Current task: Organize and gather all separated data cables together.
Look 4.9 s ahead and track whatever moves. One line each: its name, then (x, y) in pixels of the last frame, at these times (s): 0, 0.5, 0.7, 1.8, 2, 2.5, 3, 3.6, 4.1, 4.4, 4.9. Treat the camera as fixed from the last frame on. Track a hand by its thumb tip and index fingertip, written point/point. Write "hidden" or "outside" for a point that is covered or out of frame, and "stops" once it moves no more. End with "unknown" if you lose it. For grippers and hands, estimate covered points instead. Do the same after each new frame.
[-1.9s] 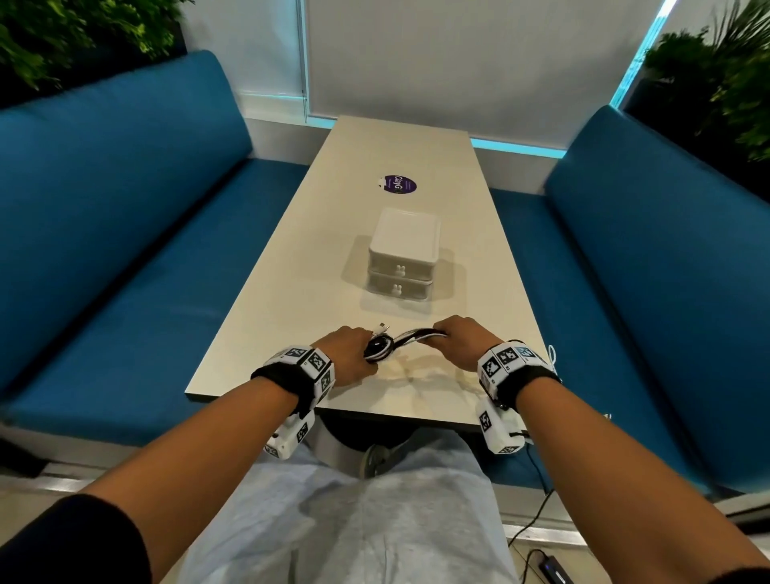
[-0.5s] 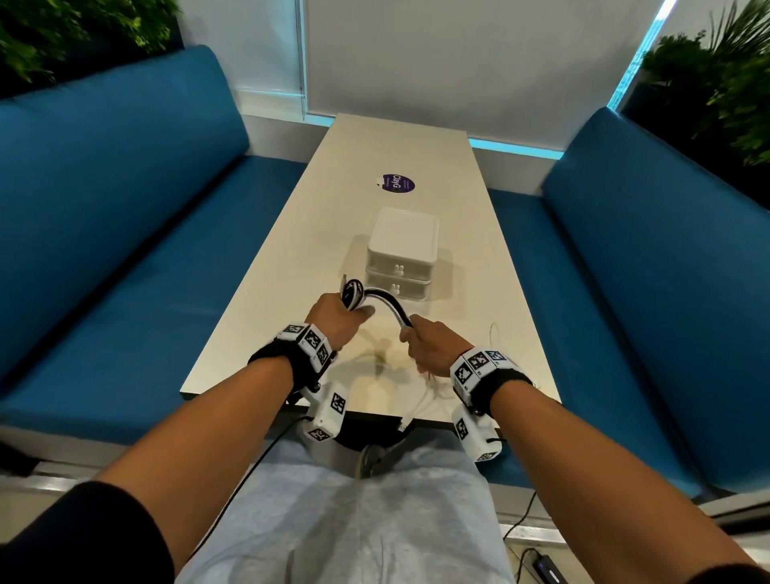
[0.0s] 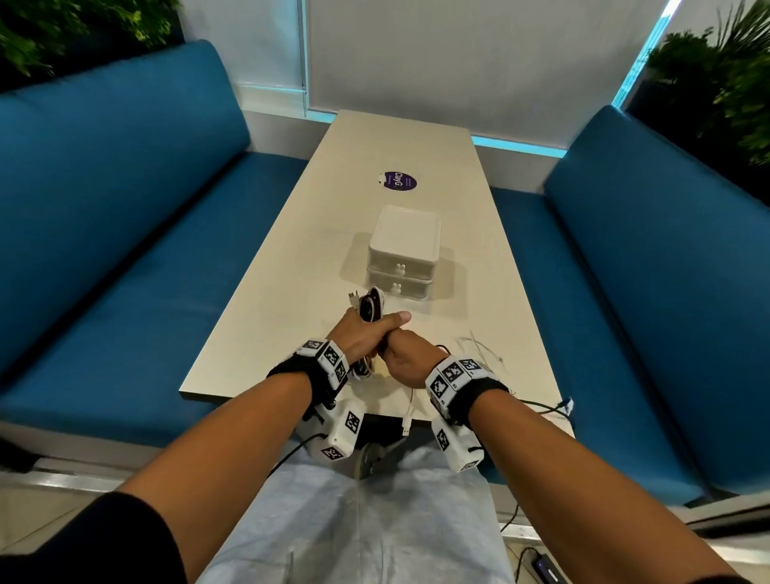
bundle of black and white data cables: (371, 315) (364, 300) (355, 294) (322, 275) (320, 274) (313, 269) (304, 264) (332, 267) (351, 272) (351, 273) (376, 278)
left hand: (406, 313)/(385, 331) (379, 284)/(375, 303) (370, 277)/(371, 293) (336, 255)/(332, 271) (333, 257)/(328, 271) (327, 254)/(319, 264) (318, 248)/(310, 262) (349, 257)/(339, 269) (375, 261)/(367, 269) (374, 258)/(367, 276) (395, 283)/(386, 291)
right hand: (383, 348)/(379, 352) (369, 344)/(370, 341) (378, 348)/(385, 353) (429, 329)/(438, 328) (440, 326)/(446, 324) (443, 319)/(463, 330) (442, 321)/(473, 324) (420, 353)/(448, 316) (337, 331)/(369, 294) (366, 332)/(361, 333) (375, 348)/(386, 362)

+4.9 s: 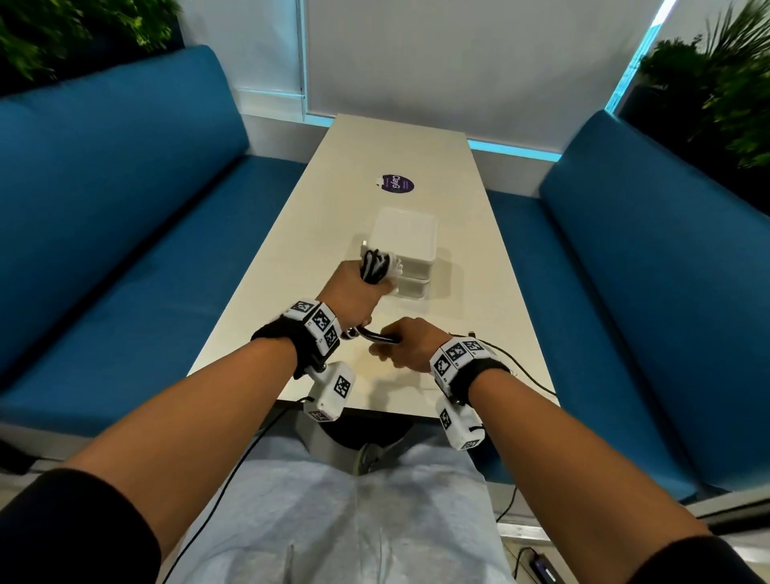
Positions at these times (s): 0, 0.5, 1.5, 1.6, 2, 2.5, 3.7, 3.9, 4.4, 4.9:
bundle of black and white data cables: (374, 277) (398, 321) (400, 334) (400, 333) (391, 311) (374, 288) (378, 287) (365, 278) (394, 288) (393, 293)
left hand: (393, 281)/(384, 289) (401, 359)/(398, 332) (381, 349)/(384, 341) (380, 341)/(380, 335) (407, 331)/(385, 332) (382, 296)/(367, 302) (396, 298)/(386, 304) (389, 290)/(385, 294) (411, 307)/(400, 313) (406, 313)/(399, 308)
right hand: (373, 345)/(385, 359) (385, 358)/(390, 348) (389, 358)/(390, 337) (391, 357)/(392, 333) (411, 327)/(416, 338) (425, 336)/(426, 340) (374, 340)/(378, 341) (390, 343)/(388, 351) (376, 342)/(385, 351) (371, 353)/(383, 348)

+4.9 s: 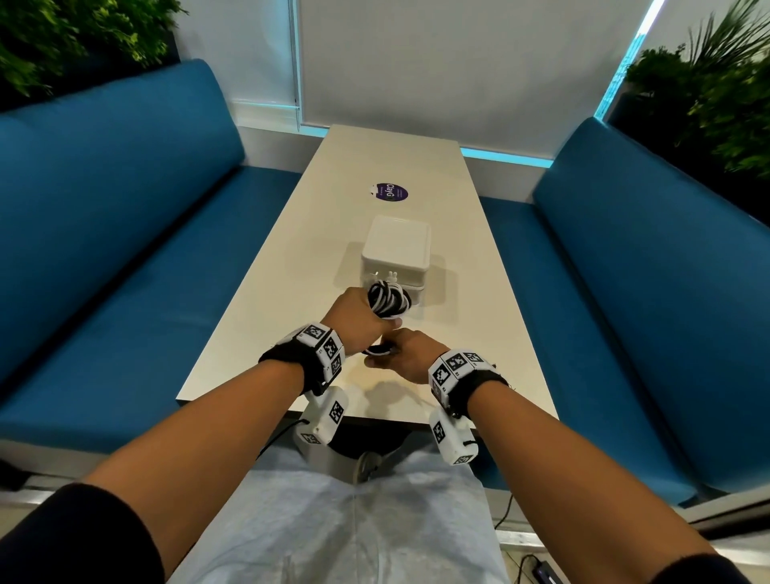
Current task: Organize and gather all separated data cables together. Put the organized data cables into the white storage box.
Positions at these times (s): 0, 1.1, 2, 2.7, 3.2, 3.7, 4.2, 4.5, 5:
bundle of black and white data cables: (387, 301) (398, 329) (378, 307) (384, 308) (383, 318) (395, 342) (392, 348) (389, 360) (395, 373)
left hand: (400, 321)/(393, 315) (384, 365)/(383, 351) (367, 335)/(367, 331) (376, 336)/(375, 333) (379, 343)/(370, 344) (380, 362)/(381, 358) (382, 367)/(381, 365) (369, 368)/(374, 348) (388, 371)/(383, 349)
right hand: (366, 361)/(378, 355) (386, 364)/(386, 355) (397, 329)/(396, 345) (378, 368)/(378, 351) (390, 352)/(400, 361) (409, 365)/(399, 355) (415, 355)/(405, 350) (413, 331)/(406, 324) (373, 392)/(381, 343)

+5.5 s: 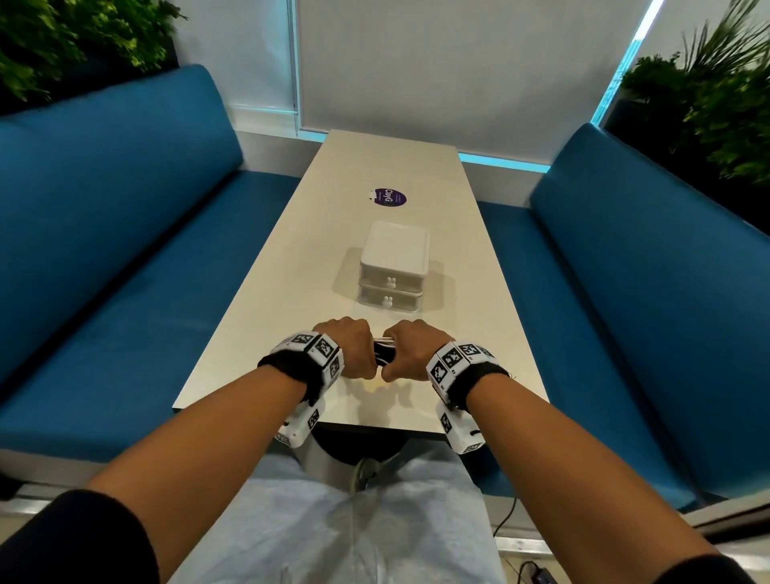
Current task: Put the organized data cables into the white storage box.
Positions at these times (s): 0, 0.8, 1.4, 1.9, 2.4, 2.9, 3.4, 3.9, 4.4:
bundle of black and white data cables: (383, 352) (381, 347) (376, 337) (378, 332) (380, 304) (382, 279) (381, 295) (376, 293) (375, 291)
left hand: (367, 368)/(363, 358) (368, 353)/(368, 333) (360, 336)/(364, 329) (364, 335)/(366, 339) (375, 324)/(374, 301) (371, 316)/(363, 323) (395, 332)/(378, 341) (384, 332)/(368, 349) (391, 332)/(388, 359)
right hand: (387, 377)/(391, 360) (363, 381)/(374, 357) (388, 347)/(388, 344) (388, 332)/(388, 332) (400, 306)/(392, 296) (403, 285)/(395, 276) (401, 303)/(396, 291) stops

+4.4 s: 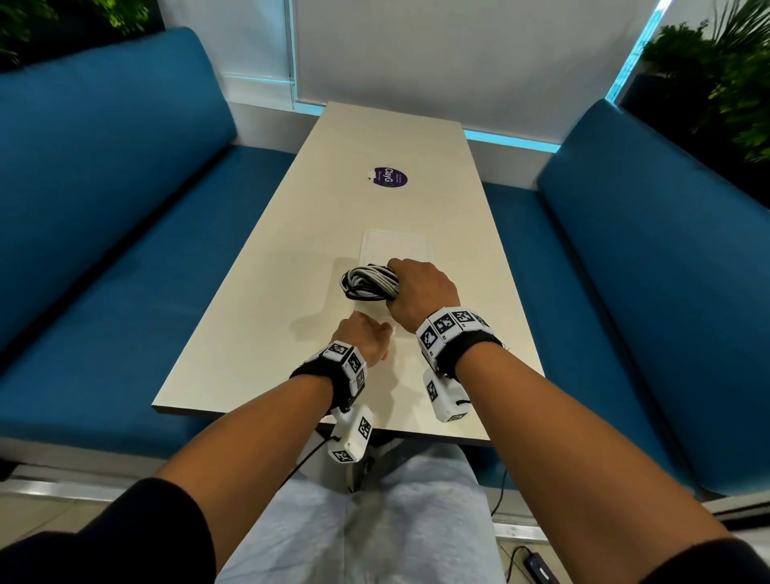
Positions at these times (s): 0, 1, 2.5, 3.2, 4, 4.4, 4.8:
bundle of black and white data cables: (371, 283) (371, 290) (383, 329) (385, 328) (384, 338) (389, 338) (392, 339)
white storage box with clear drawers: (393, 261) (392, 264) (395, 277) stops
left hand: (387, 326)/(384, 355) (359, 345)/(345, 340) (360, 329)/(372, 276) (379, 327)/(372, 281) (374, 330)/(369, 272) (376, 322)/(371, 265) (380, 339)/(371, 266)
right hand: (398, 295)/(391, 282) (394, 299)/(390, 283) (375, 343)/(397, 344) (393, 333)/(408, 344) (407, 319)/(410, 324) (401, 334)/(404, 334) (401, 337)/(444, 331)

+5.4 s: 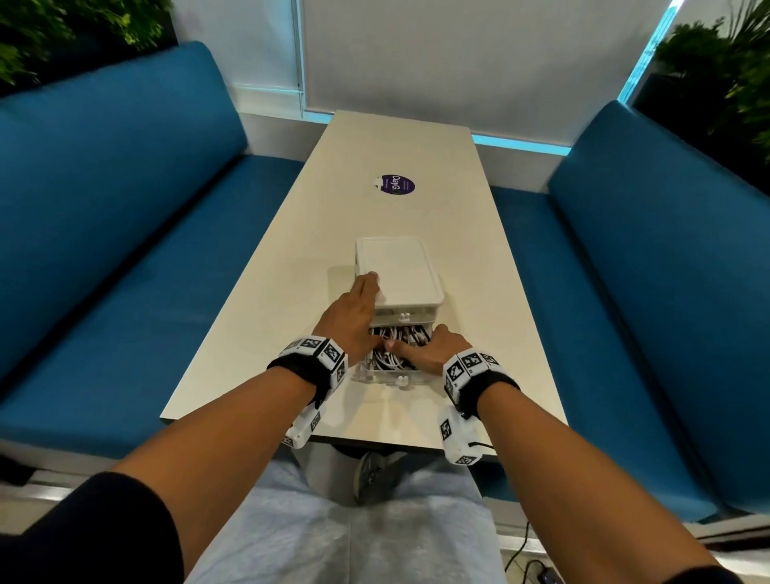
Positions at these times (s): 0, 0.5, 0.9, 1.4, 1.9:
bundle of black and white data cables: (398, 346) (395, 338) (395, 341) (384, 340) (393, 337)
left hand: (380, 343)/(377, 281) (367, 315)/(375, 277) (375, 328)/(375, 278) (369, 340)/(375, 277) (362, 341)/(357, 313)
right hand: (389, 340)/(438, 336) (395, 330)/(431, 330) (394, 337)/(430, 322) (386, 337)/(423, 313) (397, 358)/(418, 322)

